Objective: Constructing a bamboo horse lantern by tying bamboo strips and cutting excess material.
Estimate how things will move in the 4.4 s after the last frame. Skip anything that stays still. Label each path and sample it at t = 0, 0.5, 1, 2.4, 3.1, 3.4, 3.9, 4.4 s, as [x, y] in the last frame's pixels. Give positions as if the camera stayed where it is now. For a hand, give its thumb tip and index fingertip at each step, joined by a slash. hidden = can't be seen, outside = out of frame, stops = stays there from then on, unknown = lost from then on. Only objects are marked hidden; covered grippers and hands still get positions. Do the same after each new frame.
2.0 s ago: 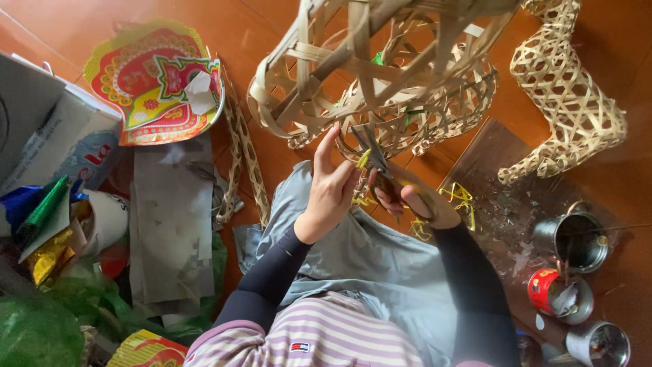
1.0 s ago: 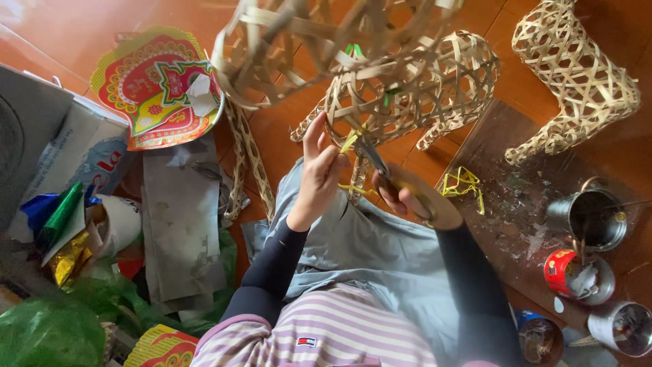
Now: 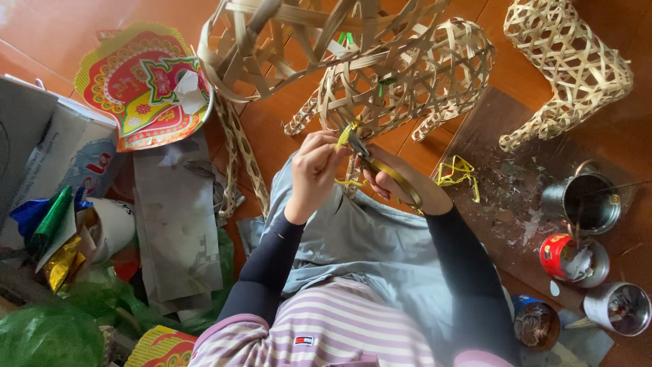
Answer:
yellow-handled scissors: [375, 165] [438, 197] [497, 234] [508, 250] stops
woven bamboo horse frame with head: [375, 66] [375, 66] [375, 66] [426, 57] [395, 62] [395, 62] [397, 62] [395, 67]
yellow plastic string: [453, 175] [449, 172] [434, 167] [433, 181] [457, 167] [426, 188] [468, 167] [474, 170]
left hand: [345, 148]/[346, 147] [334, 171]/[339, 171] [365, 212]/[364, 210] [394, 156]/[390, 134] [389, 160]/[390, 154] [367, 127]/[368, 120] [386, 122]/[381, 105] [383, 119]/[382, 118]
right hand: [375, 173]/[354, 166] [426, 202]/[417, 190] [494, 241]/[503, 236] [448, 120]/[447, 121] [407, 166]/[406, 162] [437, 152]/[439, 159] [416, 140]/[419, 148] [402, 128]/[407, 136]

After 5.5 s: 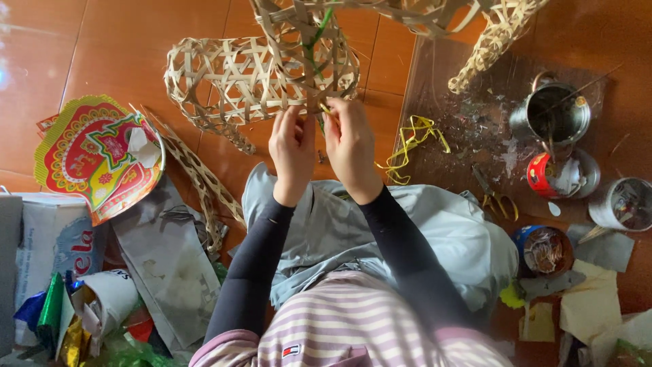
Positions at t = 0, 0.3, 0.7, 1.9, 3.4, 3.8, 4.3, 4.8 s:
woven bamboo horse frame with head: [306, 63] [301, 58] [305, 56] [313, 63] [299, 67] [295, 68] [290, 70] [290, 71]
yellow plastic string: [413, 143] [406, 141] [400, 149] [381, 166] [405, 141] [408, 143] [407, 147] [400, 145]
left hand: [315, 117]/[313, 113] [311, 123]/[296, 98] [318, 124]/[307, 92] [330, 120]/[328, 99] [326, 129]/[320, 127] [330, 124]/[334, 105] [333, 132]/[333, 117] [318, 132]/[315, 118]
right hand: [327, 118]/[326, 103] [325, 122]/[324, 107] [324, 113]/[329, 110] [359, 104]/[349, 102] [350, 98]/[348, 90] [346, 114]/[342, 107] [339, 118]/[335, 103] [327, 123]/[327, 118]

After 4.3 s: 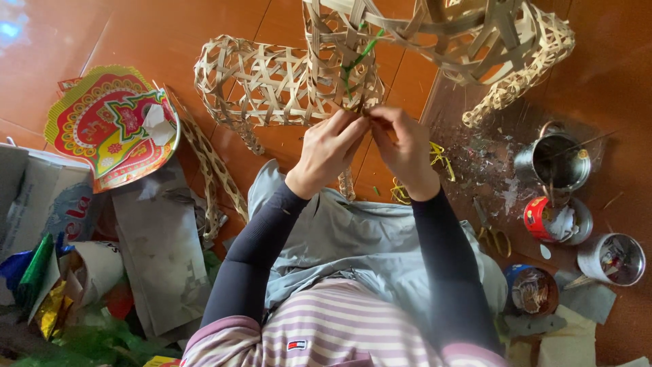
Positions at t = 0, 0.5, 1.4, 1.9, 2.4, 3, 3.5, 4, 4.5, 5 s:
woven bamboo horse frame with head: [336, 69] [309, 79] [336, 83] hidden hidden hidden hidden [360, 82] [359, 75] [358, 68]
yellow plastic string: [433, 161] [424, 159] [407, 179] [404, 175] [410, 167] [394, 184] [393, 183] [395, 182] [395, 178] [407, 160]
left hand: [364, 135]/[367, 121] [349, 133]/[351, 118] [351, 141]/[350, 137] [352, 159]/[362, 152] [354, 166]/[357, 160] [362, 144]/[364, 134] [357, 145]/[359, 137] [361, 139]/[363, 132] [359, 148]/[364, 139] [356, 171]/[336, 151]
right hand: [371, 123]/[372, 108] [357, 126]/[359, 122] [383, 103]/[392, 110] [385, 139]/[384, 136] [403, 134]/[391, 131] [375, 150]/[368, 141] [377, 139]/[370, 127] [368, 130]/[364, 115] [371, 116]/[373, 111] [389, 90]/[402, 59]

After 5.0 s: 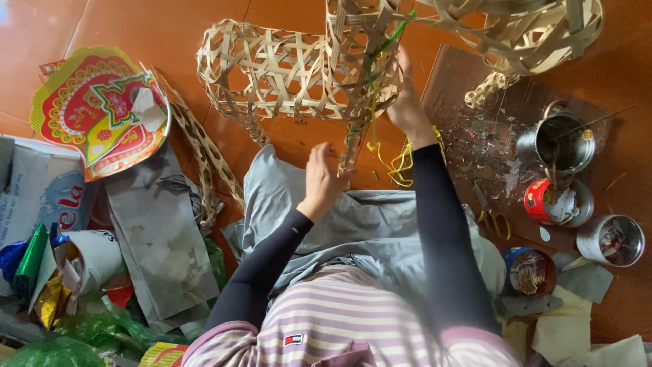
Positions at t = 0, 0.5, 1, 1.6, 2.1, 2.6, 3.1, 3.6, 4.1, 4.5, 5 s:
yellow-handled scissors: [488, 214] [488, 214] [488, 214] [488, 214] [486, 222] [476, 213] [441, 201] [379, 163] [386, 149] [445, 191] [482, 203]
woven bamboo horse frame with head: [351, 61] [371, 62] [385, 78] [374, 93] [339, 49] stops
yellow plastic string: [397, 161] [397, 161] [397, 161] [397, 161] [397, 161] [397, 161] [364, 194] [383, 199] [404, 195] [414, 173] [403, 154]
left hand: [352, 164]/[332, 144] [322, 123]/[314, 105] [325, 124]/[317, 104] [324, 127]/[308, 101] [296, 168]/[295, 168] [296, 173]/[295, 172] [331, 127]/[324, 128] [335, 149]/[335, 152] [345, 158]/[343, 161] [329, 177]/[329, 177] [361, 201]/[359, 204]
right hand: [385, 80]/[398, 46] [375, 127]/[379, 113] [380, 124]/[386, 112] [384, 129]/[397, 107] [498, 245]/[505, 245] [474, 221]/[493, 217] [430, 200]/[437, 180] [386, 171]/[373, 154] [378, 155]/[373, 148] [430, 199]/[431, 186] [472, 206]/[475, 202]

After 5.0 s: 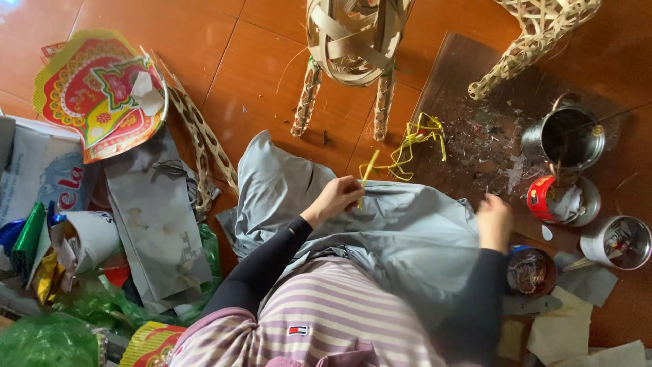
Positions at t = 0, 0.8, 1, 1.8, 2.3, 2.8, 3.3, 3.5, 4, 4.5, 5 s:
yellow-handled scissors: [488, 200] [506, 219] [506, 219] [506, 219] [506, 219] [506, 219] [506, 219] [506, 219] [506, 219] hidden hidden
woven bamboo horse frame with head: [354, 36] [394, 36] [385, 17] [383, 43] [359, 42] [362, 39] [361, 50] [361, 50] [361, 50] [361, 50] outside
yellow plastic string: [410, 145] [440, 135] [440, 135] [440, 135] [440, 135] [440, 135] [432, 143] [436, 143] [431, 148] [402, 169] [402, 148]
left hand: [363, 192]/[360, 194] [327, 113]/[314, 89] [331, 102]/[324, 82] [326, 101]/[319, 82] [317, 117]/[303, 97] [303, 123]/[291, 99] [257, 152]/[255, 148] [249, 155]/[248, 148] [250, 156]/[242, 159] [337, 78]/[338, 64] [351, 78]/[347, 41]
right hand: [478, 202]/[480, 198] [400, 122]/[415, 94] [391, 101]/[401, 87] [389, 107]/[398, 97] [380, 120]/[390, 104] [357, 147]/[363, 124] [439, 181]/[443, 182] [445, 178]/[448, 181] [465, 126]/[464, 126] [412, 34]/[412, 41] [367, 40]/[362, 52]

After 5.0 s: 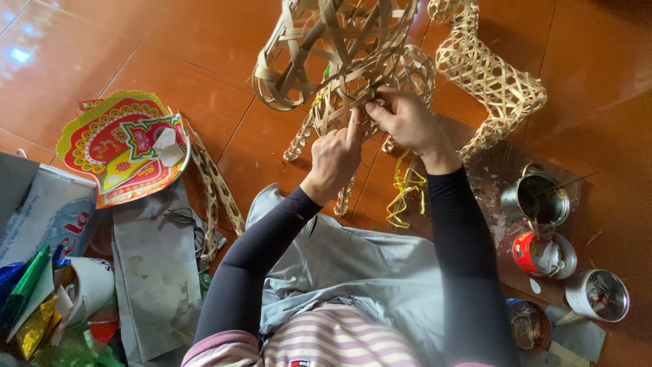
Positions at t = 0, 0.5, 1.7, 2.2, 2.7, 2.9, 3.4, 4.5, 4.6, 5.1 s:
woven bamboo horse frame with head: [357, 73] [357, 73] [357, 85] [355, 84] [361, 87] [363, 84] [362, 86] [363, 91] stops
yellow plastic string: [405, 189] [409, 191] [373, 184] [368, 198] [377, 198] [373, 196] [369, 198] [366, 194] stops
left hand: [354, 135]/[353, 106] [356, 116]/[351, 104] [363, 127]/[362, 117] [367, 124]/[367, 119] [352, 133]/[351, 125] [351, 133]/[349, 128] [360, 136]/[361, 128] [361, 139]/[365, 126] [360, 136]/[365, 123] [353, 134]/[347, 122]
right hand: [371, 107]/[367, 115] [368, 107]/[363, 111] [375, 120]/[379, 118] [372, 116]/[367, 107] [376, 108]/[380, 112] [380, 112]/[384, 118] [382, 119]/[386, 122] [368, 135]/[369, 115] [366, 135]/[371, 125] [357, 135]/[360, 127]

